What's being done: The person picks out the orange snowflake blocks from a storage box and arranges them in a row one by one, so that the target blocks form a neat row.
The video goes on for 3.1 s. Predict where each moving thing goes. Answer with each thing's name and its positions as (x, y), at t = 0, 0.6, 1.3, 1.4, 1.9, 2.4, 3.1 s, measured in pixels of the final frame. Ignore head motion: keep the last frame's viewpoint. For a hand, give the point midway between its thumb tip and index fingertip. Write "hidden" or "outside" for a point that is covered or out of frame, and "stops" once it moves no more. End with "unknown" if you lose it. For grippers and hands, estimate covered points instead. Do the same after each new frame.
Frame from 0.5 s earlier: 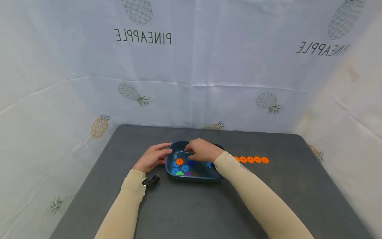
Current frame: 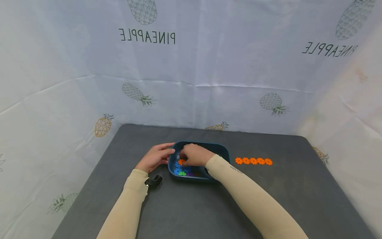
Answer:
orange snowflake block: (181, 162) (181, 162) (185, 155) (186, 153) (201, 148) (230, 148) (271, 158)
right hand: (179, 164) (179, 164) (182, 157) (184, 156) (199, 151) (229, 150) (271, 159)

